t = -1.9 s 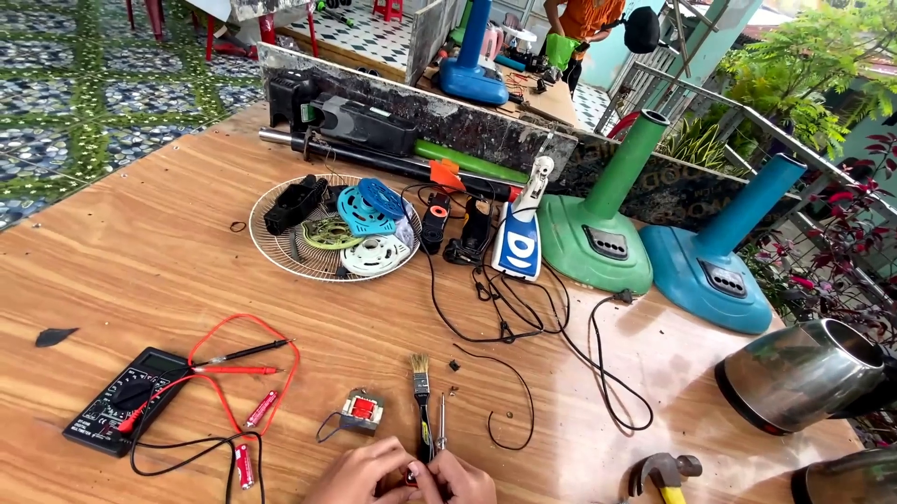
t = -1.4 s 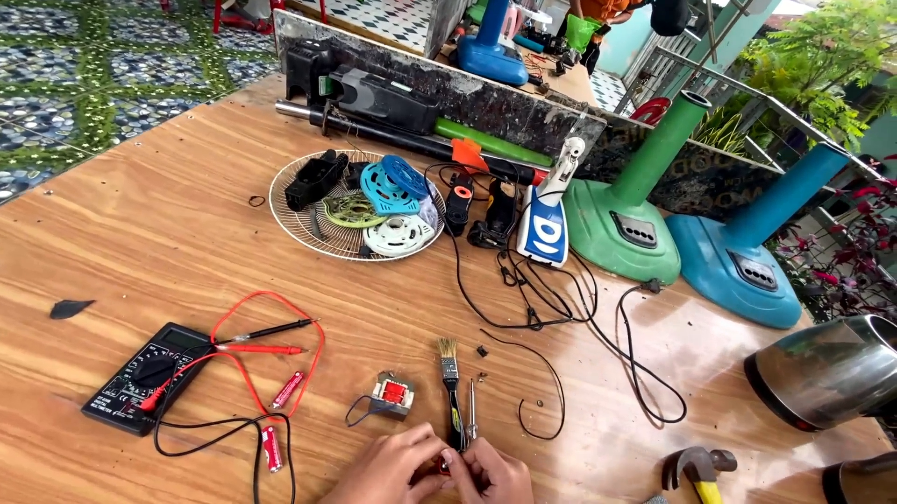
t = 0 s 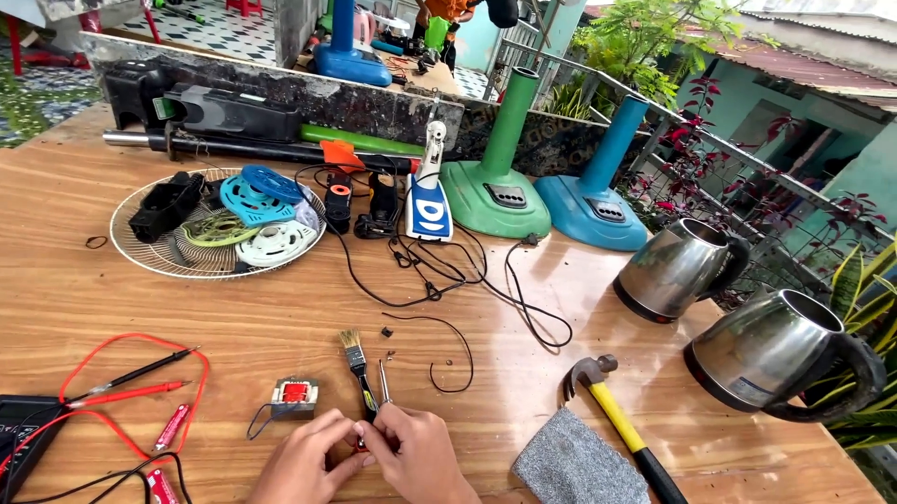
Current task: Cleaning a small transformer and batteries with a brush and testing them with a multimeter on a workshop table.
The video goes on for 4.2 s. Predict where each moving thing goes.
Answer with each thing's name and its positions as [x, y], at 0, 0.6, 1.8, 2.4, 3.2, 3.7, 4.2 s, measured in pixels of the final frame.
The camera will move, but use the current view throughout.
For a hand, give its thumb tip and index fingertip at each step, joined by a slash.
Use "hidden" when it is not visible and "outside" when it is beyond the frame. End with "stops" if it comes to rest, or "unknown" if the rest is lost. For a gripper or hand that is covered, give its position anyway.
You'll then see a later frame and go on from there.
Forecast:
right hand: [364, 425]/[386, 442] [358, 430]/[383, 449] [365, 427]/[390, 445] [368, 427]/[393, 441] [362, 431]/[388, 447] [358, 432]/[385, 449] [385, 416]/[400, 447]

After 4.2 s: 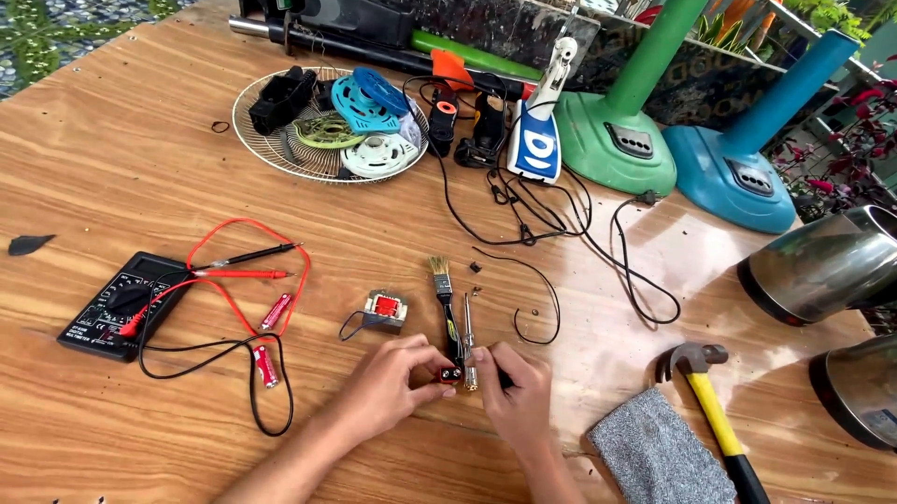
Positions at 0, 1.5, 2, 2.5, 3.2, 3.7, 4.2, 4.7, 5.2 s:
right hand: [479, 350]/[488, 383] [446, 378]/[448, 375] [442, 369]/[457, 376] [456, 383]/[454, 380] [453, 377]/[453, 379] [461, 372]/[466, 375] [464, 369]/[472, 370] [458, 368]/[468, 369] [454, 367]/[468, 363]

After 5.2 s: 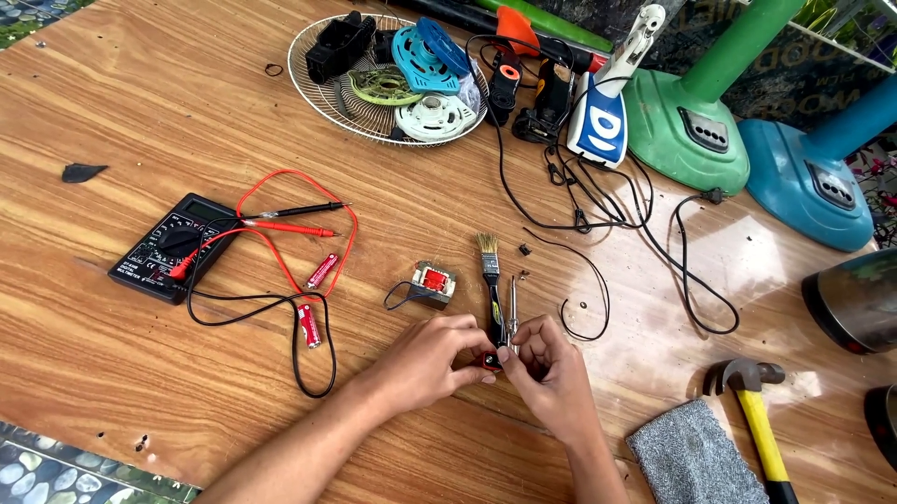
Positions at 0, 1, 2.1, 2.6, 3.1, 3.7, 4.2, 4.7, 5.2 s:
clear-handled tester screwdriver: [513, 314] [513, 314] [513, 314] [513, 314] [513, 314] [513, 319] [509, 323] [567, 326] [543, 334]
left hand: [495, 381]/[492, 354] [494, 382]/[491, 362] [477, 379]/[470, 361] [464, 369]/[453, 355] [483, 382]/[464, 361] [461, 319]/[458, 329] [491, 335]/[485, 328] [495, 377]/[496, 351] [494, 376]/[492, 349]
right hand: [501, 351]/[516, 349] [505, 357]/[498, 370] [508, 358]/[517, 373] [494, 372]/[502, 342] [492, 364]/[497, 353] [505, 331]/[522, 335] [503, 356]/[530, 365] [538, 342]/[535, 326] [521, 351]/[516, 338]

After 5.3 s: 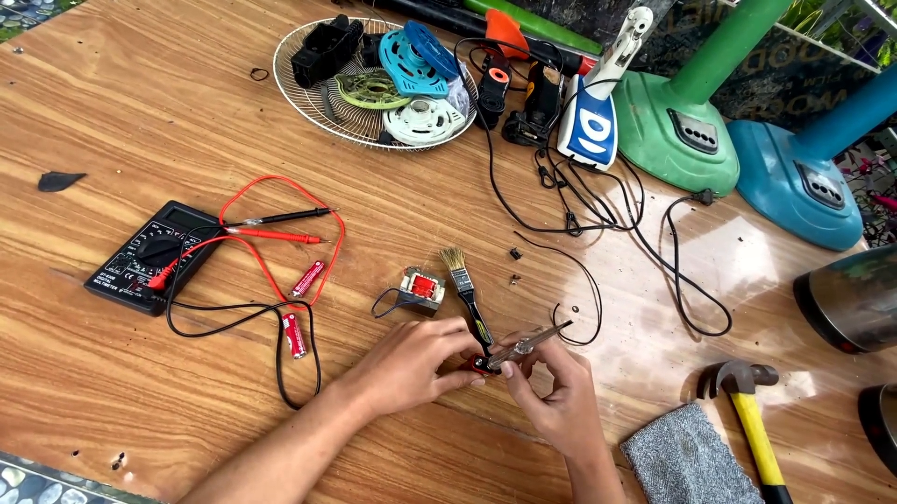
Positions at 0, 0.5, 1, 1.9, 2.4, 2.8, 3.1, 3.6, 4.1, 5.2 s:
right hand: [504, 361]/[498, 349] [499, 365]/[495, 348] [495, 364]/[492, 348] [504, 364]/[521, 365] [502, 367]/[518, 367] [502, 367]/[521, 367] [500, 367]/[513, 367] [500, 366]/[513, 369] [499, 366]/[501, 358] [498, 343]/[517, 364]

